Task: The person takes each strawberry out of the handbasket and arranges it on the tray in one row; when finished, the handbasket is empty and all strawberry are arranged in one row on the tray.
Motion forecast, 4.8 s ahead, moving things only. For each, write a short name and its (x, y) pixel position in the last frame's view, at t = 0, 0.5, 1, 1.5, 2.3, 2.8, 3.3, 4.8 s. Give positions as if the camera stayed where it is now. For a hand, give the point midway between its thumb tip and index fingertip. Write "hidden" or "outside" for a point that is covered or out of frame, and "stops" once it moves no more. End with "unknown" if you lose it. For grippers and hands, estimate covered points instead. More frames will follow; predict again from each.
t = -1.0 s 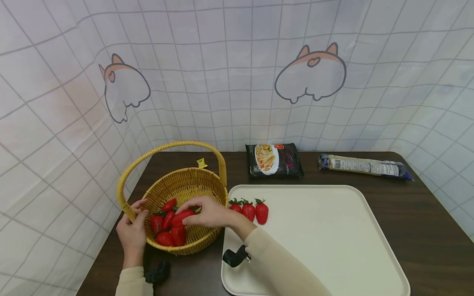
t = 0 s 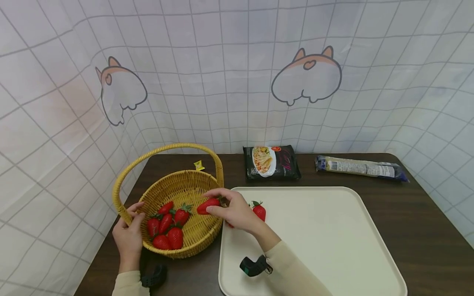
red strawberry: (208, 206) (236, 201) (258, 195) (276, 193) (283, 206) (282, 211) (277, 214) (273, 214)
right hand: (207, 200) (236, 195) (258, 187) (274, 186) (279, 196) (277, 201) (274, 205) (273, 199)

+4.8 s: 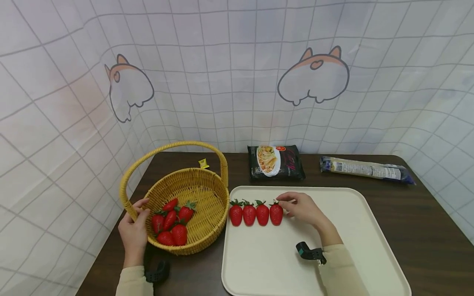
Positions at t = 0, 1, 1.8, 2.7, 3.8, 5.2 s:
red strawberry: (179, 235) (179, 235) (179, 235) (179, 237) (181, 240) (198, 220)
right hand: (277, 199) (263, 187) (199, 209) (179, 228) (182, 238) (199, 212)

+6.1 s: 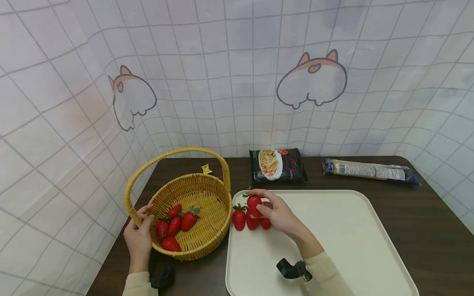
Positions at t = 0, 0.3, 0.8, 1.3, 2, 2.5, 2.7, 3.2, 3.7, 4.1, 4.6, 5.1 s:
red strawberry: (255, 206) (266, 208) (287, 200) (302, 204) (299, 216) (295, 218) stops
right hand: (252, 197) (262, 199) (282, 192) (296, 194) (294, 207) (291, 209) (290, 209) (288, 209) (292, 203) (297, 191) (269, 194) (226, 201)

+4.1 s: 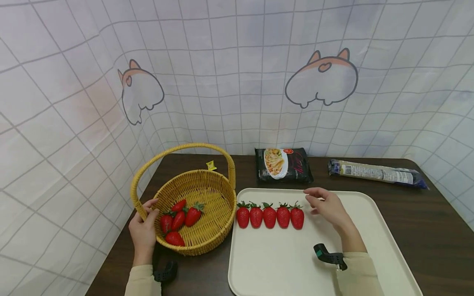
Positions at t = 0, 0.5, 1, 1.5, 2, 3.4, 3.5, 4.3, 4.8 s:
right hand: (302, 191) (274, 193) (230, 199) (200, 208) (192, 212) (181, 233) stops

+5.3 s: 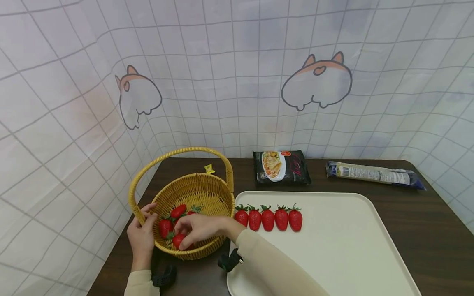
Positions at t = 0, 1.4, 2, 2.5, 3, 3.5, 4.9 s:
red strawberry: (181, 241) (231, 222) (258, 211) (282, 198) (299, 197) (314, 194) (313, 218)
right hand: (180, 237) (226, 217) (254, 203) (279, 191) (296, 184) (309, 185) (309, 210)

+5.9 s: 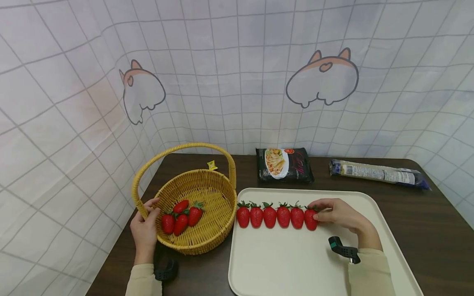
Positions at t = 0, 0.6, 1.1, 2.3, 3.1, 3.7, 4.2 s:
red strawberry: (195, 215) (195, 215) (195, 215) (195, 215) (193, 218) (194, 218) (192, 225)
right hand: (308, 209) (312, 191) (288, 184) (198, 208) (192, 208) (193, 211) (192, 219)

